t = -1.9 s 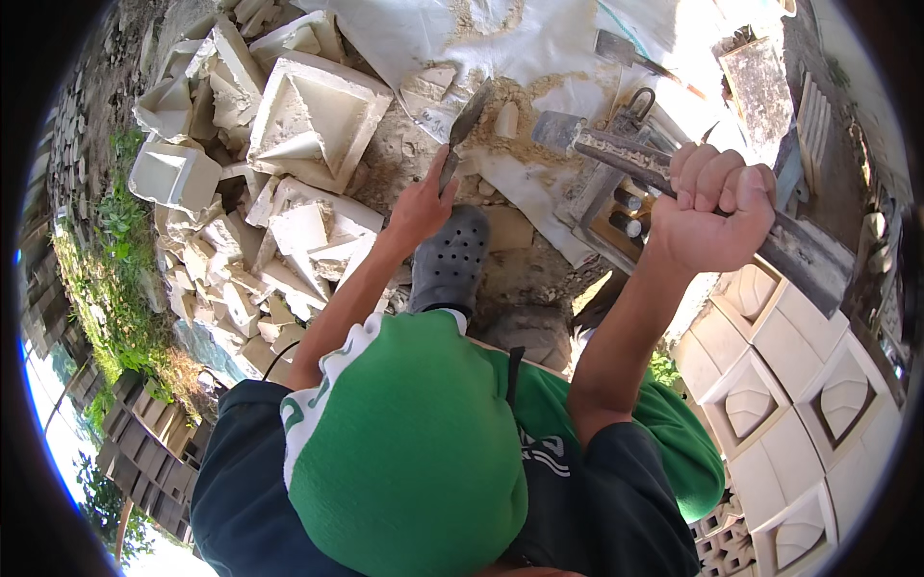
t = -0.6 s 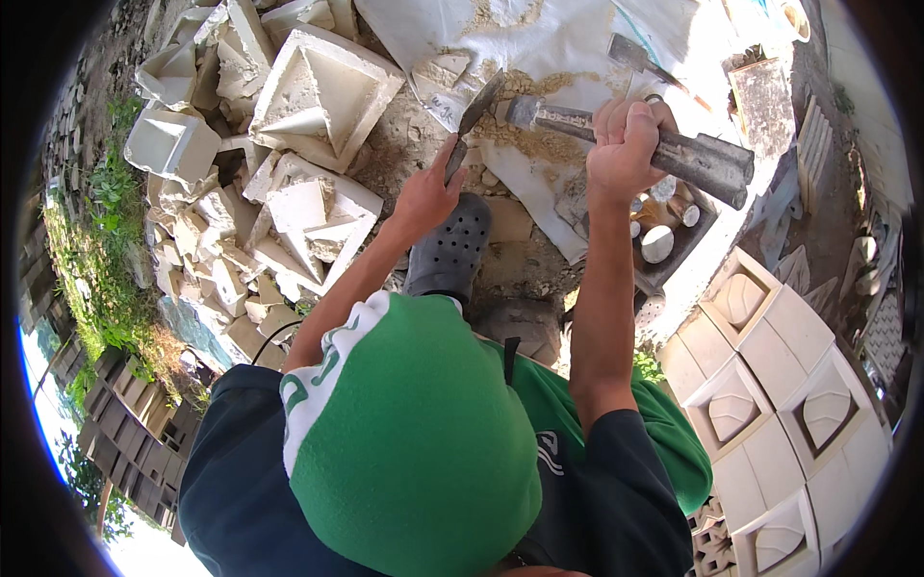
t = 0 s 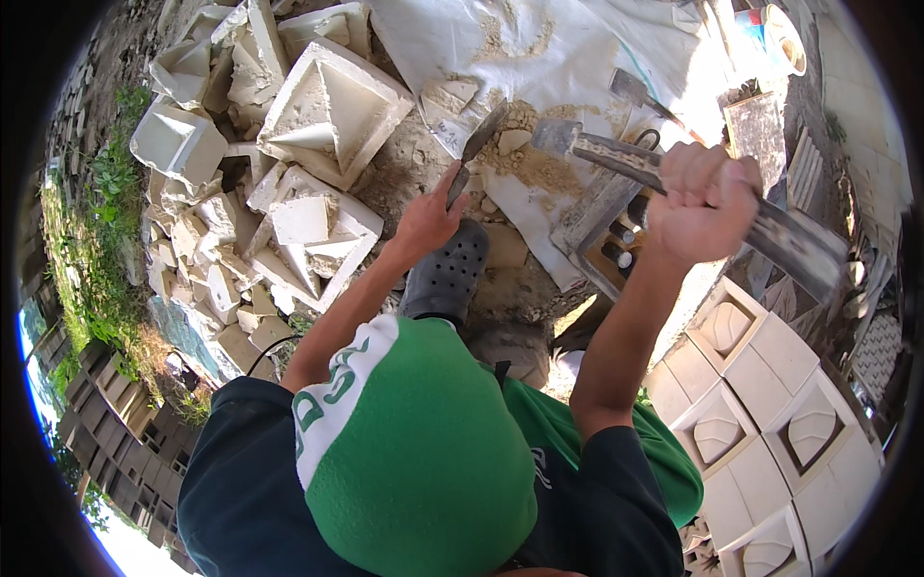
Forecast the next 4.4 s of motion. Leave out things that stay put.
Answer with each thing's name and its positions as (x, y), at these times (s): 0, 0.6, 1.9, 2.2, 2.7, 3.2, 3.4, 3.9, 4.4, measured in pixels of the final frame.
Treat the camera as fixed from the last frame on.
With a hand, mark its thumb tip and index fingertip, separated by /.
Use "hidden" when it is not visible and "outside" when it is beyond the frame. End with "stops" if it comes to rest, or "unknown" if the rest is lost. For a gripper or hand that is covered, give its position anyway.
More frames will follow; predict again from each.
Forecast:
small metal trowel: (474, 147) (474, 147) (438, 162) (442, 159) (464, 144) (481, 151) stops
long metal tamper with block head: (681, 185) (680, 238) (601, 184) (585, 206) (633, 198) (636, 188) (664, 205) (677, 232) (672, 223)
left hand: (466, 199)/(457, 161) (465, 201)/(454, 166) (439, 224)/(419, 205) (444, 220)/(425, 202) (458, 205)/(440, 179) (466, 201)/(456, 166) stops
right hand: (739, 180)/(725, 212) (711, 217)/(699, 248) (601, 166)/(602, 189) (593, 199)/(587, 218) (652, 186)/(648, 208) (668, 174)/(659, 196) (704, 194)/(689, 217) (698, 218)/(686, 238) (671, 191)/(665, 219)

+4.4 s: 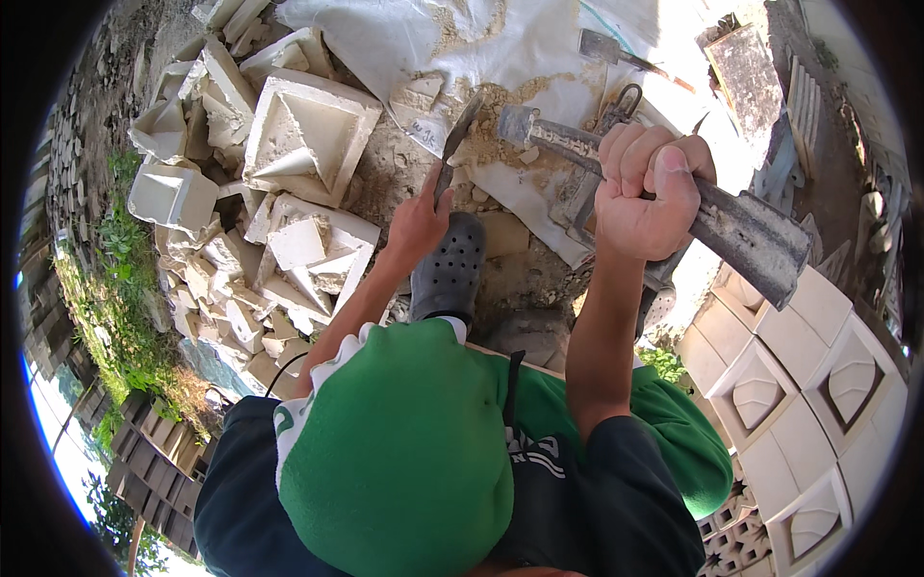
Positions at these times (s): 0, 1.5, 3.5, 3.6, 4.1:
small metal trowel: (453, 140) (448, 119) (463, 129) stops
long metal tamper with block head: (647, 176) (640, 195) (641, 201) (591, 163) (638, 189)
left hand: (450, 196)/(436, 165) (440, 174)/(422, 160) (458, 177)/(436, 174) stops
right hand: (638, 140)/(639, 173) (682, 190)/(672, 208) (660, 178)/(658, 202) (595, 138)/(595, 160) (673, 177)/(661, 199)

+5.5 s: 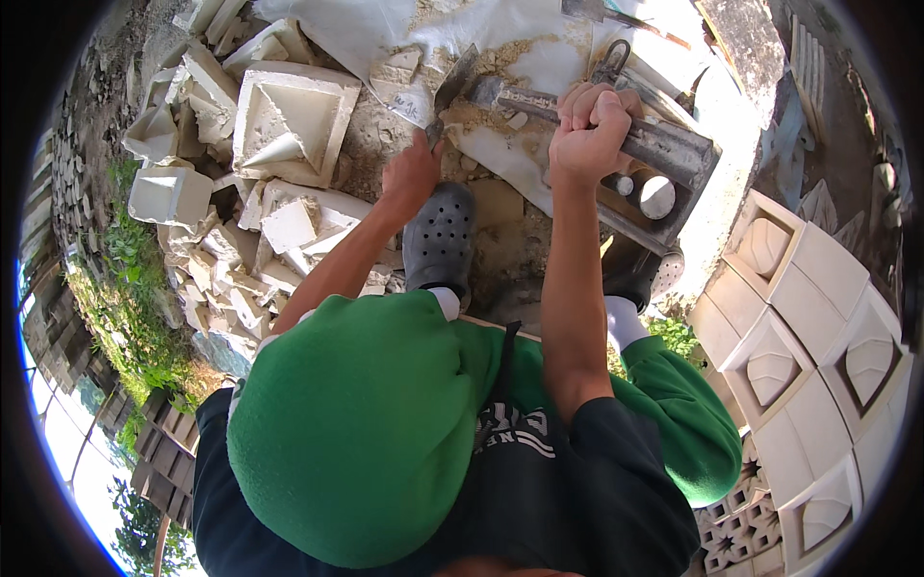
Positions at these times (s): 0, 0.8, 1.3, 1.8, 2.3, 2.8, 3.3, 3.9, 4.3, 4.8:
long metal tamper with block head: (589, 121) (602, 123) (636, 177) (629, 176) (631, 175) (653, 163) (657, 170) (574, 115) (577, 124) (554, 99)
right hand: (612, 102)/(613, 124) (645, 118)/(642, 139) (663, 158)/(655, 182) (679, 174)/(669, 198) (668, 162)/(659, 187) (688, 141)/(673, 170) (682, 146)/(671, 176) (582, 86)/(582, 112) (589, 100)/(586, 125) (553, 74)/(560, 102)

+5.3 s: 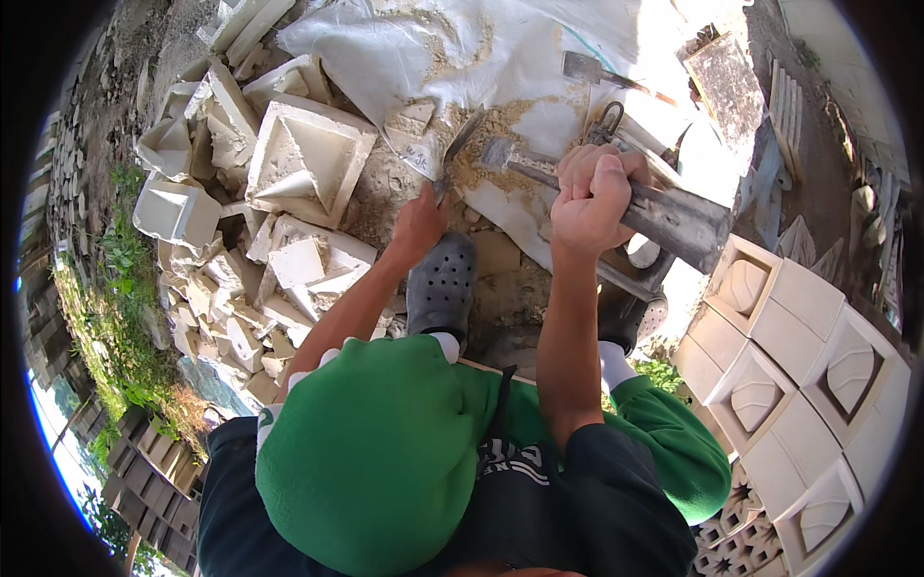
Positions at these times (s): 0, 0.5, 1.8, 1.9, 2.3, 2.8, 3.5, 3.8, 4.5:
long metal tamper with block head: (598, 189) (622, 204) (636, 221) (620, 217) (588, 177) (601, 172) (577, 161) (622, 191) (613, 165)
right hand: (597, 150)/(598, 181) (609, 162)/(611, 194) (662, 204)/(652, 229) (644, 200)/(636, 222) (619, 167)/(613, 186) (622, 155)/(619, 176) (585, 140)/(586, 162) (628, 154)/(627, 181) (616, 128)/(621, 156)

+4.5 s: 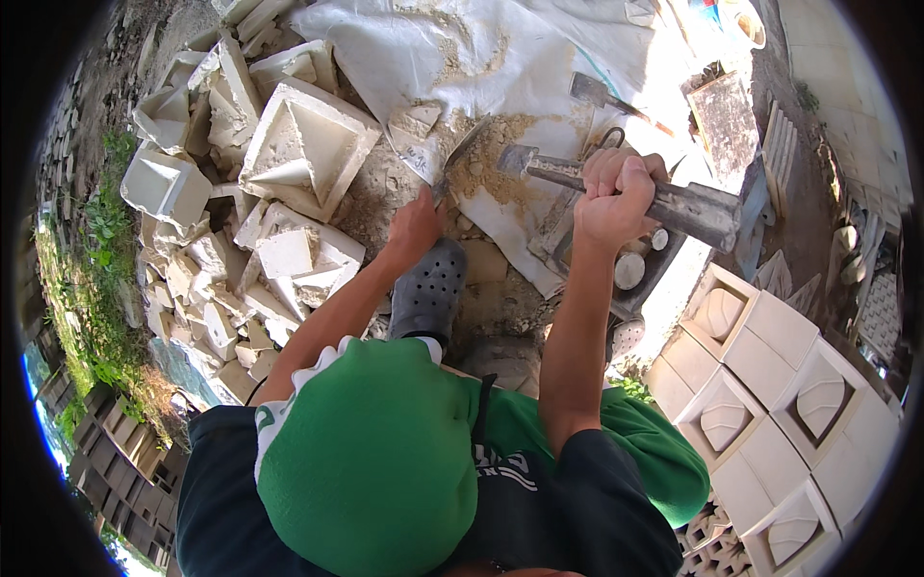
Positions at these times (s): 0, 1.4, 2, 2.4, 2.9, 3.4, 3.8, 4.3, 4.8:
small metal trowel: (453, 154) (451, 137) (446, 142) (448, 139) (450, 137) (452, 125) (442, 132) (441, 141) (436, 157)
long metal tamper with block head: (618, 188) (567, 121) (600, 138) (582, 155) (599, 151) (556, 121) (608, 154) (603, 212) (627, 224)
left hand: (447, 196)/(425, 192) (427, 178)/(409, 171) (422, 183)/(403, 176) (424, 180)/(406, 170) (416, 176)/(398, 165) (420, 161)/(402, 147) (414, 168)/(396, 156) (424, 184)/(405, 173) (421, 199)/(403, 188)
right hand: (625, 154)/(626, 180) (539, 100)/(537, 125) (582, 112)/(579, 135) (570, 130)/(565, 152) (595, 124)/(579, 135) (572, 74)/(564, 92) (612, 135)/(590, 143) (628, 201)/(616, 227) (658, 228)/(639, 254)

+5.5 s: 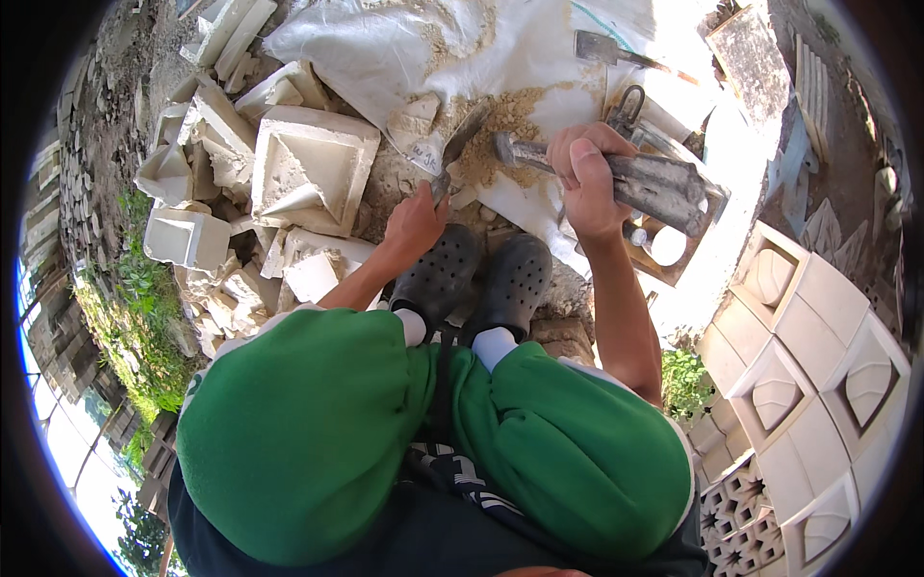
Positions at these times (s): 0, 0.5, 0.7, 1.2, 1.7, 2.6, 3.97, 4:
long metal tamper with block head: (595, 170) (624, 194) (587, 183) (602, 181) (603, 177) (613, 199) (632, 208) (610, 194)
right hand: (579, 151)/(584, 181) (617, 163)/(617, 193) (588, 159)/(588, 187) (613, 157)/(605, 184) (605, 158)/(603, 186) (619, 175)/(612, 198) (640, 186)/(629, 209) (627, 172)/(620, 196)

